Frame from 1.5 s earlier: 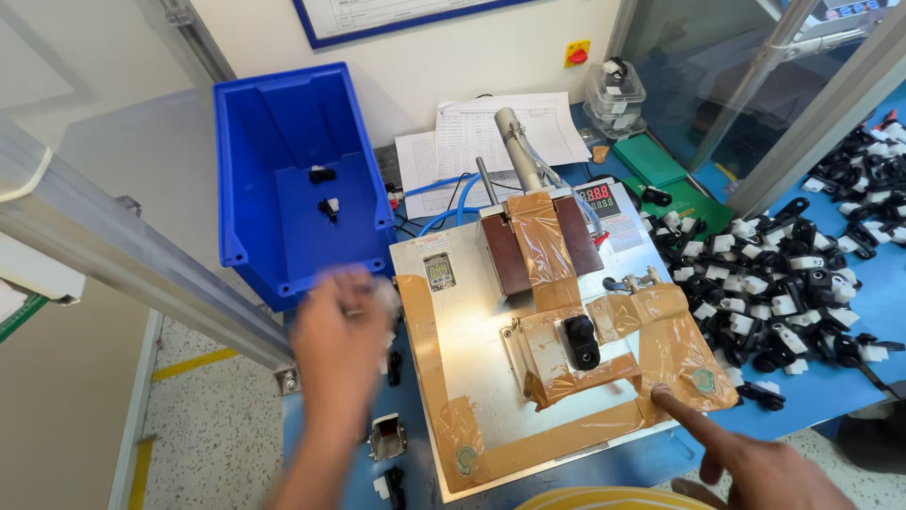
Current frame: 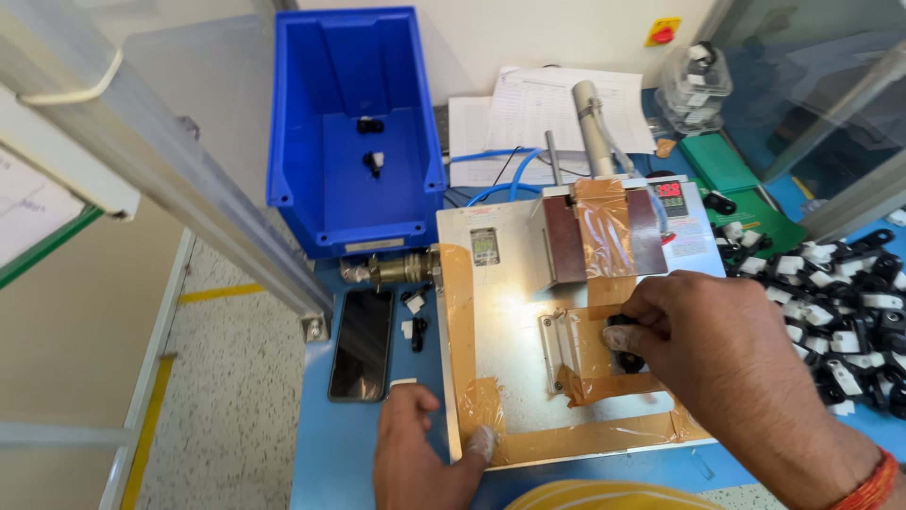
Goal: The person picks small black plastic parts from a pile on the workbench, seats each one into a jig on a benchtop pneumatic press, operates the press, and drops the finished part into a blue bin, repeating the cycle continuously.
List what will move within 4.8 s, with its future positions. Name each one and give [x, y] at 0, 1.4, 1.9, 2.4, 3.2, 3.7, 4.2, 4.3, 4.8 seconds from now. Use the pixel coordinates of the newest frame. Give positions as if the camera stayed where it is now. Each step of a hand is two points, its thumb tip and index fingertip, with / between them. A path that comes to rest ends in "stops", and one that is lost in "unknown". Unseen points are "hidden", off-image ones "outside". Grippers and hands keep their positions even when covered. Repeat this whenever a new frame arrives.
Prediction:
black plastic part with white clip: [626, 344] [628, 337] [628, 337] [628, 337] [620, 340] [607, 328] [611, 339] [610, 339] [630, 337]
black plastic part with white clip: hidden hidden hidden hidden hidden [734, 304] [748, 334] [755, 373] [832, 444]
left hand: [489, 427]/[428, 399] [527, 337]/[483, 316] [571, 338]/[535, 307] [586, 350]/[546, 316] [592, 331]/[530, 295] [584, 331]/[541, 292] [583, 332]/[530, 284] [582, 332]/[527, 284] [603, 330]/[579, 285]
right hand: [616, 338]/[636, 329] [721, 494]/[706, 419] unknown

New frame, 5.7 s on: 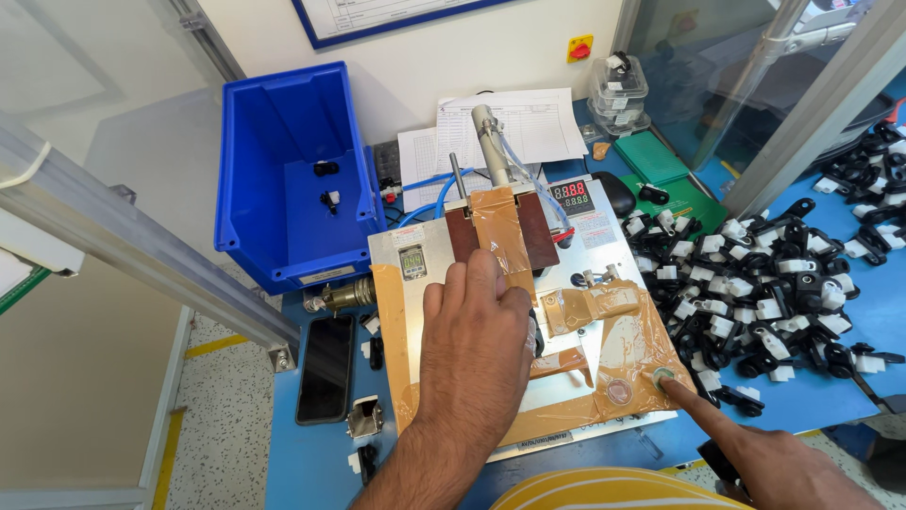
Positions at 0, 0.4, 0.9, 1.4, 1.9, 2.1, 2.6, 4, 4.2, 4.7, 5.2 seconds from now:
black plastic part with white clip: [537, 336] [537, 335] [541, 339] [389, 230] [358, 228] [344, 238] [308, 261] stops
black plastic part with white clip: [719, 460] [706, 428] [679, 431] [533, 335] [531, 336] stops
black plastic part with white clip: hidden hidden hidden hidden hidden hidden hidden hidden hidden [720, 340] [709, 286]
left hand: [516, 330]/[513, 319] [521, 333]/[516, 298] [515, 327]/[519, 304] [342, 247]/[321, 219] [328, 228]/[311, 216] [292, 175]/[263, 159] [452, 391]/[439, 353] [512, 334]/[466, 315] [517, 328]/[461, 309] [518, 330]/[468, 298] [518, 329]/[476, 291]
right hand: [692, 484]/[675, 378] [722, 467]/[699, 403] [696, 420]/[693, 392] [537, 325]/[554, 309] [539, 331]/[556, 310] [622, 376]/[651, 345] [702, 493]/[696, 404] [713, 426]/[713, 368] [723, 408]/[730, 366] [719, 355]/[730, 332] [713, 291]/[721, 283]

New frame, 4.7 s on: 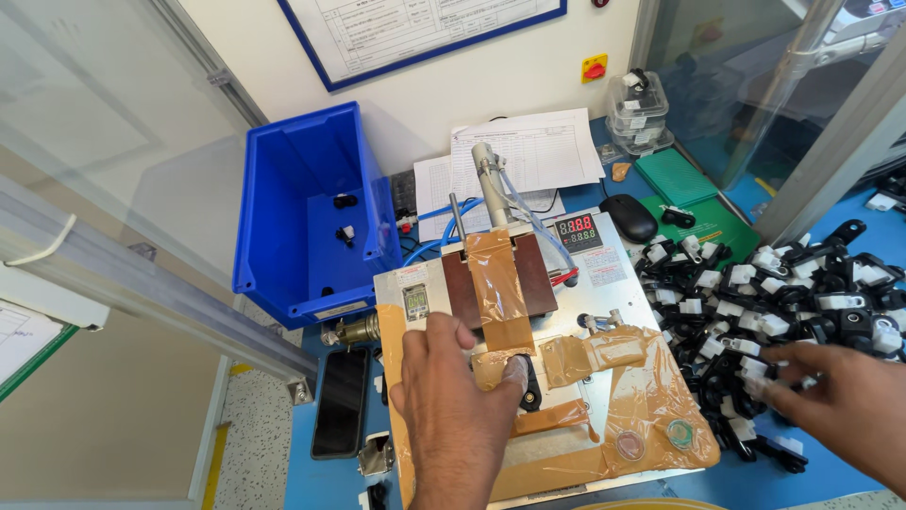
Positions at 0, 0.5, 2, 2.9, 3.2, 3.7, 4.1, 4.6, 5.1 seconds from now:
black plastic part with white clip: [527, 384] [526, 383] [545, 378] [382, 293] [386, 366] [363, 284] stops
black plastic part with white clip: [760, 373] [745, 312] outside [537, 384] [532, 385] stops
left hand: [520, 371]/[467, 338] [519, 370]/[474, 330] [532, 380]/[518, 363] [337, 311]/[314, 298] [356, 365]/[337, 354] [290, 218]/[287, 228] [465, 425]/[451, 389] [510, 377]/[472, 356] [539, 379]/[490, 360]
right hand: [759, 390]/[774, 363] [750, 318]/[759, 308] [740, 505]/[748, 486] [549, 380]/[568, 364] [536, 374]/[551, 358] [660, 460]/[691, 401] outside/[735, 439] outside/[723, 439] outside/[712, 439]

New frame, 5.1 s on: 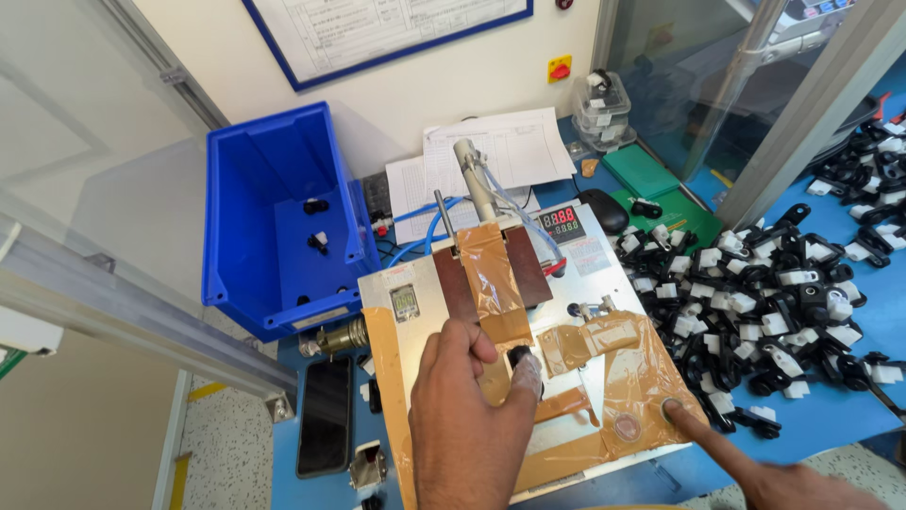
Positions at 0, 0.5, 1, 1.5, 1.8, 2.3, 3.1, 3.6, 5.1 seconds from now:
black plastic part with white clip: [524, 368] [527, 373] [524, 375] [521, 375] [521, 377] [520, 374] [529, 368] [534, 367] [348, 350]
black plastic part with white clip: hidden hidden hidden hidden hidden [698, 279] [727, 454] [719, 450] [524, 375]
left hand: [534, 366]/[485, 352] [518, 354]/[468, 350] [522, 357]/[471, 345] [518, 362]/[472, 339] [515, 362]/[474, 340] [513, 363]/[480, 343] [531, 378]/[511, 352] [532, 374]/[514, 348] [311, 351]/[302, 349]
right hand: [719, 499]/[688, 414] [794, 305]/[813, 268] [779, 264]/[748, 285] [757, 248]/[735, 251] [756, 282]/[757, 259] [705, 295]/[696, 269] [713, 464]/[688, 411] [718, 449]/[712, 418] [528, 362]/[544, 347]

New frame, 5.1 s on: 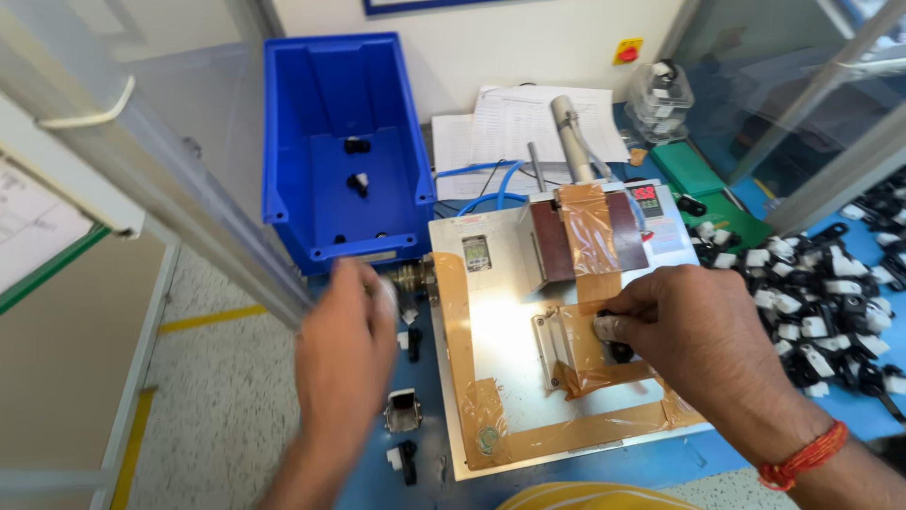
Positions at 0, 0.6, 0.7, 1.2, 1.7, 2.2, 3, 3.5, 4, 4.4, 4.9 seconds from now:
black plastic part with white clip: [396, 295] [339, 187] stops
black plastic part with white clip: [852, 312] [852, 312] [852, 312] [852, 312] [852, 312] [852, 312] [852, 312] [840, 312] [797, 281] [823, 296] [764, 401]
left hand: [380, 286]/[367, 283] [404, 295]/[390, 279] [458, 354]/[441, 328] [542, 337]/[531, 296] [599, 346]/[581, 307] [597, 329]/[558, 309] [589, 323]/[544, 302] [585, 328]/[551, 304] [584, 325]/[547, 301] [590, 324]/[555, 301] [597, 326]/[579, 306]
right hand: [602, 326]/[615, 316] outside/[716, 403] outside/[728, 407] [721, 497]/[707, 409] [726, 470]/[699, 402] [728, 462]/[706, 381] [780, 371]/[788, 350] [777, 321]/[796, 306] [757, 311]/[771, 288] [800, 306]/[812, 291] [756, 411]/[747, 376]

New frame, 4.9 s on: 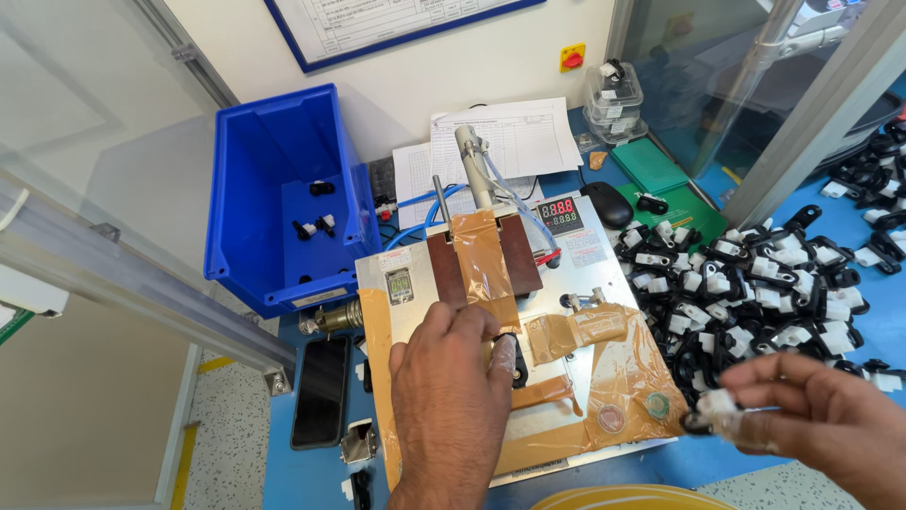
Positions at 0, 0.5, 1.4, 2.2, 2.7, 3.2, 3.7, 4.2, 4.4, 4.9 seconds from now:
black plastic part with white clip: [514, 360] [521, 356] [532, 355] [376, 401] [314, 271] stops
black plastic part with white clip: [708, 414] [716, 483] [671, 498] [498, 366] [509, 361] stops
left hand: [509, 350]/[492, 330] [519, 362]/[506, 336] [523, 361]/[507, 337] [354, 394]/[335, 381] [261, 203]/[227, 196] [417, 392]/[383, 345] [461, 360]/[433, 320] [462, 388]/[438, 346] [472, 375]/[453, 334] [497, 366]/[476, 324]
right hand: [731, 420]/[725, 381] [695, 484]/[673, 405] [705, 488]/[697, 475] [520, 349]/[535, 338] [621, 380]/[641, 351] [693, 508]/[697, 403] outside/[687, 398] outside/[682, 396] outside/[686, 402] [707, 484]/[677, 407]

